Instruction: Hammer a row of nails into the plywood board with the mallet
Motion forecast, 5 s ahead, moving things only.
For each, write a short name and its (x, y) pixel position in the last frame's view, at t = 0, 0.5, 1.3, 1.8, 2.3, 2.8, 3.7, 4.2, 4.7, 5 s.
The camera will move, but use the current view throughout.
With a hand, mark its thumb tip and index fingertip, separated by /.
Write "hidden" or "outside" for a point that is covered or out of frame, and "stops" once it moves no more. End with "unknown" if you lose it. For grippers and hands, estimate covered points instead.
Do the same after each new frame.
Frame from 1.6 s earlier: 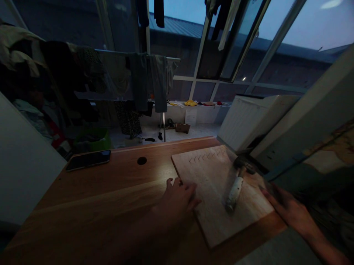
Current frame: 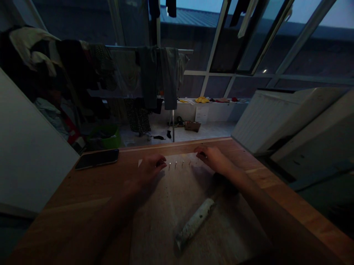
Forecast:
plywood board: (185, 205) (185, 205) (185, 205) (186, 206) (139, 219) (137, 222) (189, 208) stops
mallet with white handle: (209, 205) (209, 205) (209, 205) (209, 205) (209, 205) (209, 205) (214, 216) (235, 197) (234, 187) (224, 186)
small steel nail: hidden hidden hidden hidden hidden hidden hidden (208, 179) (205, 166) (203, 159)
left hand: (166, 165)/(167, 164) (174, 164)/(175, 163) (175, 173)/(176, 167) (156, 185)/(154, 179) (112, 187)/(109, 191) (108, 186)/(107, 175) (206, 193)/(208, 173) (204, 177)/(204, 175) (210, 181)/(211, 176) (202, 161)/(202, 159)
right hand: (196, 157)/(191, 156) (187, 161)/(184, 166) (186, 171)/(182, 171) (249, 214)/(245, 202) (211, 227)/(206, 211) (201, 229)/(195, 213) (212, 200)/(210, 201) (229, 193)/(226, 179) (219, 165)/(221, 165) (212, 165)/(214, 166)

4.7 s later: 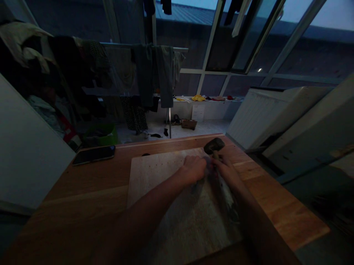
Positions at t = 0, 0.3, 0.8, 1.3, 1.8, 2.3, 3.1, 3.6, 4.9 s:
mallet with white handle: (222, 178) (213, 178) (217, 178) (216, 179) (217, 178) (217, 178) (221, 181) (219, 184) (220, 185)
left hand: (201, 174)/(202, 170) (195, 156)/(194, 154) (195, 157)/(199, 156) (195, 159)/(199, 157) (195, 158)/(198, 153) (195, 158)/(198, 153) (196, 159)/(197, 153) (201, 177)/(197, 175) (189, 159)/(192, 157)
right hand: (210, 159)/(212, 159) (203, 159)/(205, 160) (207, 158)/(210, 163) (206, 160)/(209, 164) (207, 160)/(207, 160) (205, 159)/(207, 164) stops

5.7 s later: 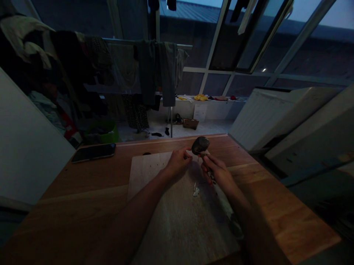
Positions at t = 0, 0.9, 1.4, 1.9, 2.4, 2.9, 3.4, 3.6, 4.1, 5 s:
mallet with white handle: (215, 182) (213, 186) (217, 179) (220, 179) (220, 179) (215, 180) (207, 185) (205, 186) (207, 184) (213, 181)
left hand: (191, 159)/(193, 151) (190, 159)/(193, 153) (200, 166)/(197, 161) unknown
right hand: (202, 156)/(202, 162) (198, 161)/(200, 168) (209, 156)/(206, 160) (214, 154)/(215, 167) (212, 156)/(209, 158) (208, 157)/(203, 159) (195, 163)/(194, 167) (193, 163)/(192, 167) (196, 162)/(193, 164) (204, 158)/(202, 160)

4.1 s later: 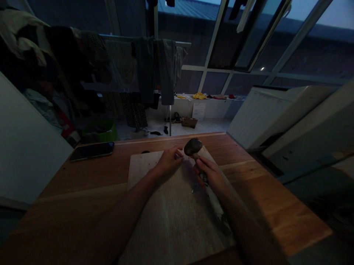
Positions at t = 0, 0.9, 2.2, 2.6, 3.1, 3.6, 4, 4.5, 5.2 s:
mallet with white handle: (206, 182) (211, 178) (200, 180) (197, 183) (195, 184) (212, 175) (214, 174) (212, 175) (210, 176)
left hand: (182, 159)/(184, 152) (183, 183)/(186, 184) (175, 160)/(177, 159) (174, 158)/(178, 155) (175, 159)/(178, 150) (189, 168)/(193, 169) (196, 195)/(196, 195) (190, 180)/(193, 182) (168, 158)/(171, 157)
right hand: (195, 160)/(191, 162) (202, 156)/(200, 158) (188, 156)/(188, 161) (185, 161)/(184, 164) (183, 162)/(182, 166) (209, 152)/(206, 153) (213, 151)/(209, 151) (209, 152)/(206, 153) (206, 153)/(202, 152)

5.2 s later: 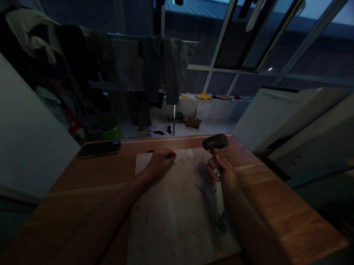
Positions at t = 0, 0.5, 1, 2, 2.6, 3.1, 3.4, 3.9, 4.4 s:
mallet with white handle: (218, 178) (213, 179) (197, 187) (214, 179) (215, 178) (215, 179) (214, 179) (212, 180) (205, 183)
small steel nail: hidden hidden hidden hidden hidden (193, 174) (195, 184) (167, 158) (168, 159)
left hand: (174, 158)/(176, 157) (174, 160)/(177, 157) (173, 160)/(177, 154) (181, 166)/(184, 162) (201, 194)/(200, 195) (188, 176)/(195, 178) (190, 181)/(194, 184) (167, 158)/(168, 156) (167, 161)/(169, 159)
right hand: (214, 154)/(209, 154) (207, 154)/(204, 157) (185, 162)/(184, 165) (211, 154)/(205, 153) (212, 154)/(206, 154) (211, 154)/(205, 153) (210, 154)/(204, 153) (208, 154)/(201, 152) (199, 157)/(193, 156)

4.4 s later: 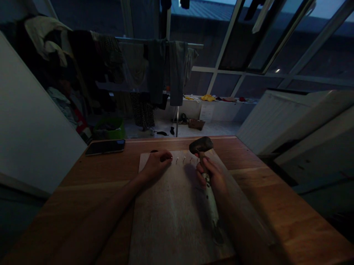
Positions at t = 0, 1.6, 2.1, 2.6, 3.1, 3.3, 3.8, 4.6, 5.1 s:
mallet with white handle: (207, 183) (214, 181) (214, 182) (213, 183) (209, 184) (203, 184) (185, 188) (202, 180) (213, 177)
left hand: (170, 161)/(172, 159) (195, 187)/(198, 188) (205, 193)/(205, 194) (164, 157)/(167, 155) (164, 160)/(167, 159) (165, 161)/(167, 160) (165, 161)/(168, 155) (165, 162)/(167, 154) (205, 199)/(203, 201)
right hand: (202, 158)/(196, 157) (210, 155)/(203, 154) (208, 155)/(202, 156) (207, 156)/(200, 154) (202, 157)/(196, 156) (193, 156)/(188, 156) (174, 164)/(170, 165) (195, 157)/(190, 155) (209, 153)/(202, 152)

